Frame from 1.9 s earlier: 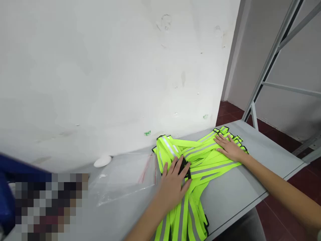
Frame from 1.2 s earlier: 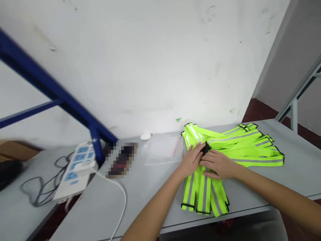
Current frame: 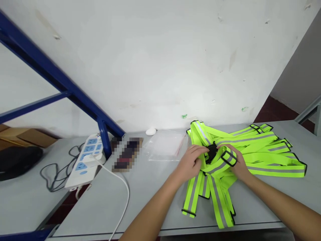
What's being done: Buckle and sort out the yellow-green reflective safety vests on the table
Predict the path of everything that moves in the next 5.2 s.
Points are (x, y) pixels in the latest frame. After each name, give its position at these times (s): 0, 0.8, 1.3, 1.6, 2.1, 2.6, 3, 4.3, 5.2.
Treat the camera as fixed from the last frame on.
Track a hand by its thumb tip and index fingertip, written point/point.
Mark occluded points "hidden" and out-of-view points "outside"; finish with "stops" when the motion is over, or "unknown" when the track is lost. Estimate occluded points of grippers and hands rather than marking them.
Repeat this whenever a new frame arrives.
yellow-green reflective strap vest: (223, 155) (223, 155) (222, 156) (223, 156) (223, 155) (221, 157) (222, 155) (219, 159) (218, 160)
left hand: (197, 160)/(210, 153) (222, 175)/(218, 177) (200, 161)/(202, 165) (203, 153)/(203, 157) (201, 156)/(196, 160) (207, 156)/(205, 159) (211, 161)/(213, 152) (201, 148)/(210, 149) (204, 142)/(203, 148)
right hand: (222, 153)/(218, 149) (218, 175)/(210, 161) unknown

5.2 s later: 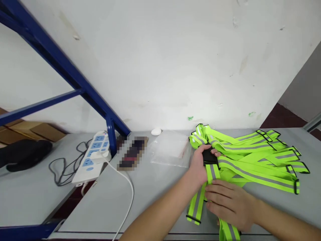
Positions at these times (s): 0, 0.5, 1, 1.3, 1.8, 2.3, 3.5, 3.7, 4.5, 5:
yellow-green reflective strap vest: (225, 165) (230, 170) (226, 171) (225, 170) (222, 165) (224, 166) (220, 164) (219, 164) (217, 167) (219, 168)
left hand: (211, 146)/(210, 152) (216, 142)/(216, 144) (198, 124)/(201, 125) (192, 122)/(202, 127) (194, 122)/(205, 128) (202, 147)/(201, 136) (208, 159)/(192, 142) (208, 158)/(190, 144) (212, 162)/(194, 143) (207, 157)/(201, 151)
right hand: (220, 217)/(205, 209) (220, 225)/(206, 212) (213, 195)/(211, 208) (212, 201)/(209, 197) (204, 161)/(211, 164) (206, 158)/(209, 156) (215, 164)/(214, 169) (215, 165)/(214, 169) (202, 138)/(201, 128) (212, 166)/(198, 163)

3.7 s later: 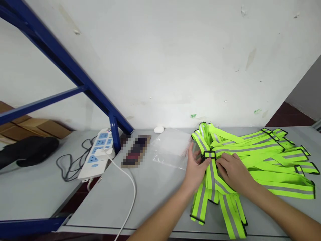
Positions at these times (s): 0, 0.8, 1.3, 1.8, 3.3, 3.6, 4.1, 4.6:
yellow-green reflective strap vest: (223, 163) (221, 166) (224, 167) (223, 166) (229, 156) (235, 151) (233, 153) (237, 163)
left hand: (212, 157)/(193, 142) (216, 161)/(197, 141) (211, 156)/(205, 149) (205, 152)/(200, 150) (201, 146)/(196, 136) (208, 150)/(199, 139) (212, 154)/(203, 145) (218, 174)/(213, 159)
right hand: (219, 163)/(217, 168) (206, 136)/(205, 126) (216, 164)/(201, 162) (208, 177)/(201, 165) (257, 150)/(244, 139) (273, 140)/(263, 130) (228, 175)/(221, 156) (240, 188)/(220, 177)

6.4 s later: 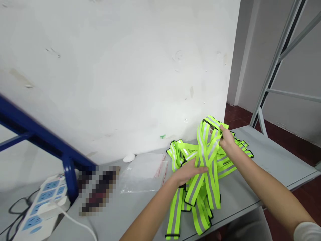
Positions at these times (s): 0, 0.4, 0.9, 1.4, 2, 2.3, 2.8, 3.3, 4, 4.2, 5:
yellow-green reflective strap vest: (207, 159) (206, 158) (199, 159) (201, 158) (203, 159) (204, 156) (205, 156) (201, 155) (208, 155) (207, 155) (204, 154)
left hand: (207, 169)/(207, 157) (206, 178)/(211, 170) (171, 180)/(179, 169) (185, 177)/(182, 172) (174, 175)/(172, 184) (196, 159)/(195, 154) (207, 149)/(205, 143) (174, 166)/(170, 171) (182, 187)/(181, 179) (172, 186)/(177, 179) (216, 148)/(218, 132)
right hand: (220, 125)/(218, 123) (226, 123)/(226, 122) (227, 140)/(229, 141) unknown

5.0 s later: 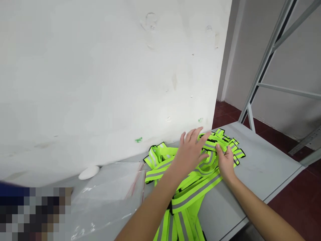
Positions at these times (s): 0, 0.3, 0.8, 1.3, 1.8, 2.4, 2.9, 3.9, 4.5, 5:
yellow-green reflective strap vest: (193, 163) (196, 163) (196, 165) (197, 165) (192, 170) (194, 166) (196, 164) (196, 162) (198, 160) (194, 160)
left hand: (208, 154)/(210, 134) (212, 151)/(214, 135) (210, 150)/(206, 142) (207, 151)/(201, 147) (205, 155)/(204, 149) (220, 163)/(207, 141) (212, 170)/(200, 150) (212, 154)/(204, 143) (205, 154)/(201, 154) (179, 167)/(176, 157)
right hand: (217, 144)/(216, 143) (217, 144)/(215, 142) (222, 144)/(211, 140) (221, 146)/(212, 142) (205, 159)/(210, 157) (220, 146)/(224, 150) (225, 145)/(228, 149) (224, 145)/(223, 145) (221, 142)/(220, 143) (222, 142)/(222, 139)

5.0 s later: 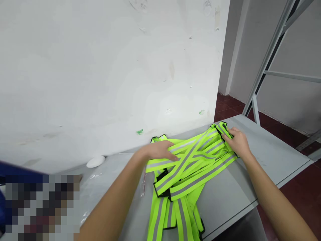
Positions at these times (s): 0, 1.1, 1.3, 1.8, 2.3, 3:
yellow-green reflective strap vest: (193, 151) (191, 153) (194, 149) (194, 144) (177, 178) (170, 178)
left hand: (177, 158)/(176, 149) (209, 160)/(204, 143) (207, 159)/(193, 129) (174, 151)/(176, 150) (166, 147)/(172, 147) (167, 204)/(154, 182)
right hand: (223, 134)/(223, 132) (217, 138)/(217, 133) (216, 137)/(213, 132) (220, 149)/(211, 138) (184, 210)/(176, 210) (175, 188)/(173, 175)

